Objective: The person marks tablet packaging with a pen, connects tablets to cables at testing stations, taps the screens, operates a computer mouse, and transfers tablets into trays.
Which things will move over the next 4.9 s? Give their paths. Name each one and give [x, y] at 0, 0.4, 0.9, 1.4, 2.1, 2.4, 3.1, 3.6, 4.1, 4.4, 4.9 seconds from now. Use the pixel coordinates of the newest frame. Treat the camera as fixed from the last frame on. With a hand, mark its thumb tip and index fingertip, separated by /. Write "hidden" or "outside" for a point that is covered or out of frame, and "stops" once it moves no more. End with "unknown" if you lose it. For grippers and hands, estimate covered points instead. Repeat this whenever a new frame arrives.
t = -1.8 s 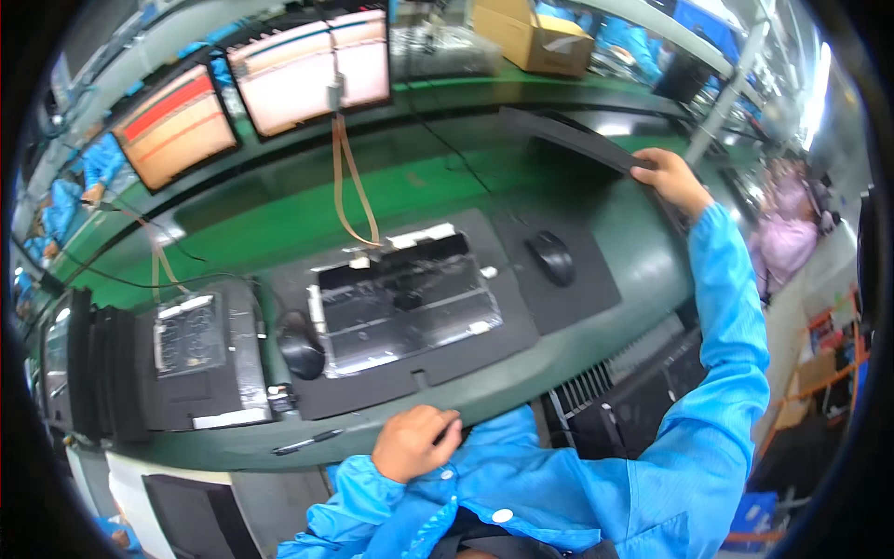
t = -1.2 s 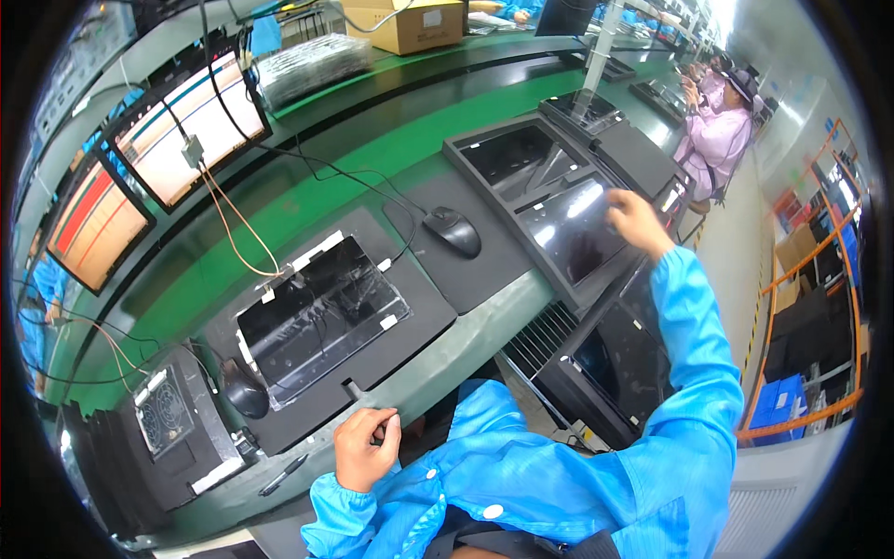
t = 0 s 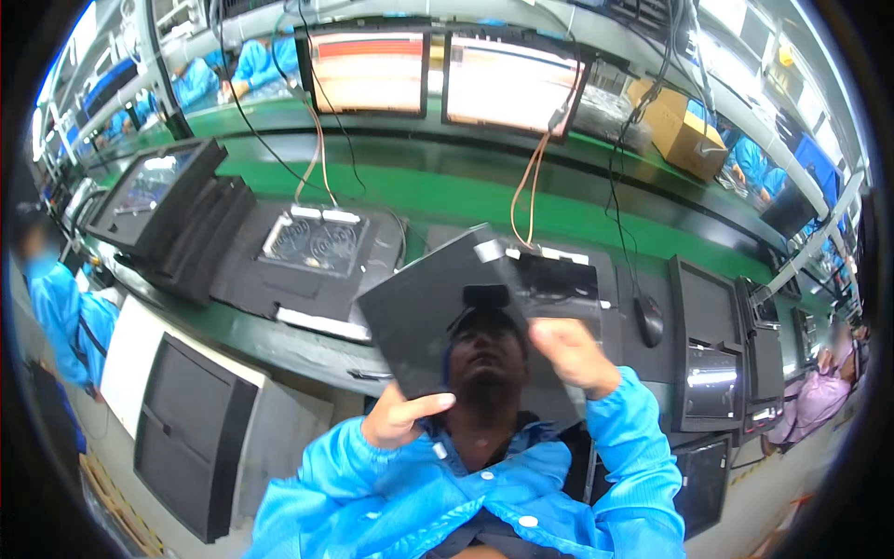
black tablet: [468, 335] [282, 365] [288, 371] [275, 352] [247, 347] [243, 336] [309, 395] [315, 397] [321, 399] [301, 373] [321, 242]
black cable with black plug: [402, 245] [402, 245] [402, 245] [403, 253] [338, 299] [322, 302] [314, 328] [324, 344] [330, 347] [355, 310] [389, 261]
left hand: [439, 401]/[450, 354] [271, 407]/[265, 378] [276, 412]/[271, 381] [261, 388]/[264, 366] [231, 366]/[241, 348] [227, 355]/[234, 339] [284, 433]/[289, 410] [291, 433]/[295, 414] [294, 433]/[295, 414] [277, 399]/[280, 381] [255, 276]/[230, 234]
right hand: [534, 334]/[533, 338] [410, 295]/[426, 261] [411, 292]/[428, 264] [404, 243]/[415, 232] [348, 317]/[337, 297] [324, 319]/[321, 305] [337, 325]/[315, 320] [354, 343]/[321, 342] [351, 347]/[329, 347] [336, 346]/[336, 326] [359, 254]/[355, 247]

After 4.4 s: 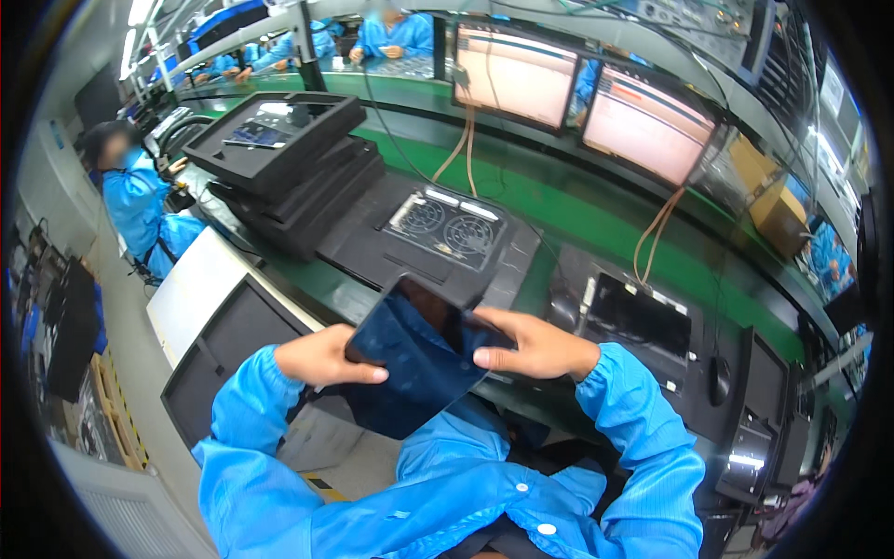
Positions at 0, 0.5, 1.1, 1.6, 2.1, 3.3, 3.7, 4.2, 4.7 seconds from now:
black tablet: [415, 356] [450, 231] [446, 244] [448, 241] stops
black tablet: [638, 328] [638, 328] [638, 328] [638, 328] [638, 328] [614, 309] [351, 186] [363, 186] [364, 187]
black cable with black plug: [495, 308] [525, 271] stops
left hand: [387, 377]/[388, 359] [380, 247]/[358, 197] [411, 270]/[390, 221] [405, 275]/[386, 227] [413, 310]/[412, 294] [591, 350]/[591, 340] [336, 182]/[329, 176] [369, 203]/[374, 176] [587, 446]/[585, 442]
right hand: [479, 340]/[471, 319] [497, 253]/[492, 245] [493, 295]/[513, 259] [478, 312]/[491, 269] [655, 393]/[665, 378] [695, 394]/[712, 361] [706, 391]/[718, 375] [716, 394]/[731, 382] [706, 383]/[718, 368]

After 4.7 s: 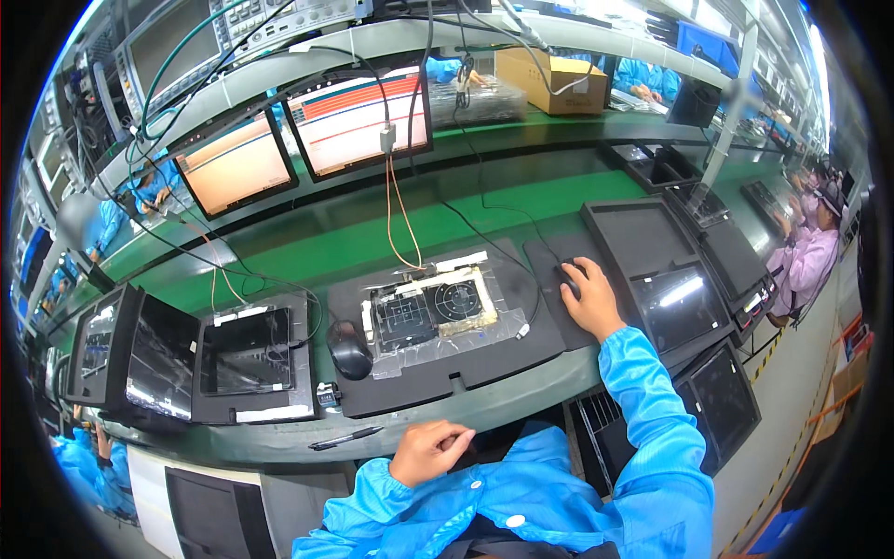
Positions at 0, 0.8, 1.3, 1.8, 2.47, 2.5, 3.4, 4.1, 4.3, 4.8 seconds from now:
black tablet: [679, 307] [686, 308] [683, 301] [551, 334] [330, 387] [330, 387] [350, 382] [436, 316] [441, 315] [448, 315]
black cable with white plug: [524, 330] [524, 330] [524, 330] [489, 344] [427, 367] [420, 367] [432, 375] [521, 288] stops
left hand: [470, 440]/[466, 437] [446, 430]/[441, 432] [447, 428]/[443, 430] [562, 430]/[546, 385] [311, 430]/[318, 409] [312, 430]/[319, 409] [338, 421]/[344, 400] [449, 325]/[467, 320] [459, 326]/[483, 326] [455, 382]/[422, 341]
right hand: [568, 291]/[569, 269] [645, 288]/[658, 284] [680, 243]/[685, 254] [579, 236]/[575, 245] [441, 379]/[431, 359] [435, 380]/[427, 360] [442, 384]/[440, 370] [515, 341]/[515, 310] [520, 337]/[520, 307] [528, 341]/[530, 314]

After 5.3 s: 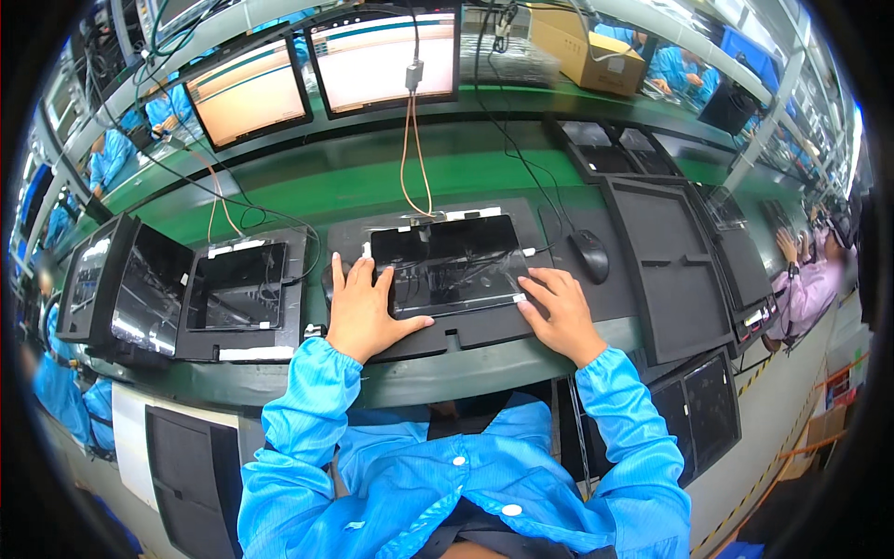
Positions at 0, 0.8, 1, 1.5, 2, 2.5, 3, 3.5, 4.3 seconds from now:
black foam tray: [672, 263] [672, 263] [672, 263] [672, 263] [672, 263] [646, 128] [93, 331] [84, 265] [107, 264]
left hand: [427, 324]/[386, 269] [433, 326]/[384, 274] [434, 322]/[385, 271] [431, 322]/[385, 271] [431, 336]/[411, 287] [499, 416]/[431, 314] [82, 377]/[81, 369] [68, 304]/[60, 298] [112, 332]/[100, 303]
right hand: [525, 307]/[526, 285] [471, 218]/[471, 218] [472, 216]/[472, 214] [454, 225]/[468, 218] [605, 273]/[630, 269] [587, 358]/[602, 344] [395, 429]/[381, 425] [437, 435]/[431, 426] [457, 420]/[453, 412]

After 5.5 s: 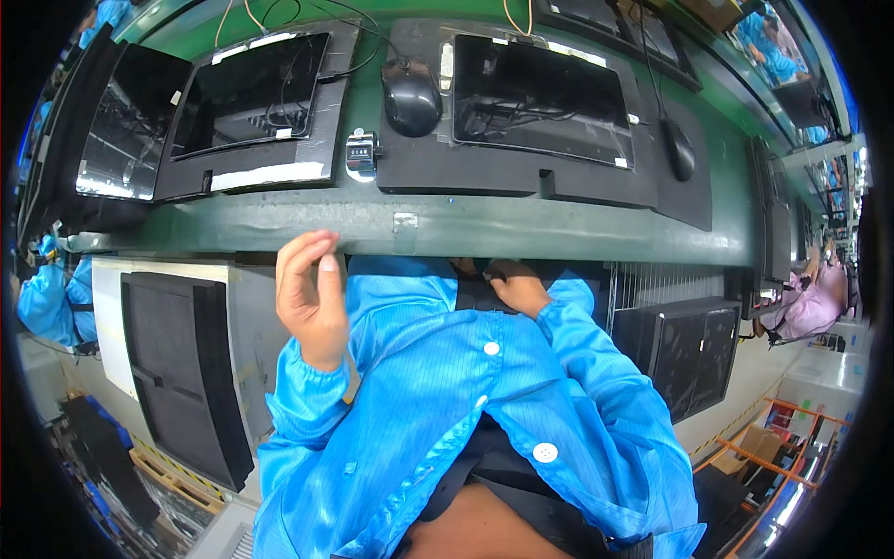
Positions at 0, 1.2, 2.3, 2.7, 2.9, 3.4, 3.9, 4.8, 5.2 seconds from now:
black foam tray with two tablets: [615, 28] [615, 28] [615, 28] [615, 28] [615, 28] outside [728, 69] [780, 207] [775, 210]
black pen: hidden hidden hidden [466, 176] [476, 191] [472, 207] [455, 205] [448, 198] [468, 199]
left hand: [323, 258]/[328, 239] [383, 179]/[337, 142] [360, 188]/[313, 150] [465, 208]/[455, 160] [459, 214]/[464, 188] [458, 230]/[472, 221] [438, 218]/[451, 200] [435, 216]/[435, 222] [439, 212]/[451, 190]
right hand: [493, 279]/[491, 271] [426, 211]/[424, 201] [452, 309]/[430, 302] [600, 176]/[625, 104] [673, 39]/[697, 25] [611, 13]/[601, 20] [765, 126]/[757, 121] [784, 276]/[780, 269] [788, 278]/[785, 293]

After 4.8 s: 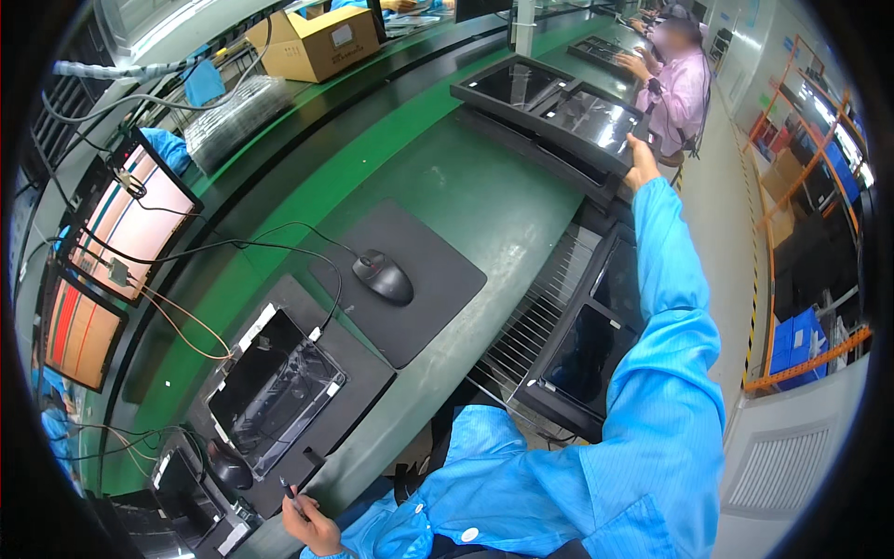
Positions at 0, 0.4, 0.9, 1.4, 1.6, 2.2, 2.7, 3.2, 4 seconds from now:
black tablet: [186, 500] [186, 500] [186, 500] [186, 500] [186, 500] [191, 503] [177, 512] [491, 194] [498, 190]
black pen: [293, 499] [301, 490] [293, 493] [262, 537] [261, 540] [261, 540] hidden hidden hidden
left hand: [306, 503]/[311, 505] [307, 498]/[297, 486] [308, 491]/[297, 473] [304, 539]/[258, 536] [269, 541]/[234, 538] [200, 535]/[200, 517] [221, 549]/[207, 532] [301, 478]/[282, 462] [398, 509]/[395, 500]
right hand: [627, 135]/[619, 135] [631, 132]/[647, 140] [320, 473]/[286, 469] [292, 523]/[276, 521] [229, 500]/[216, 492] [203, 491]/[195, 476] [195, 514]/[185, 473] [555, 193]/[539, 191] [601, 338]/[626, 306]

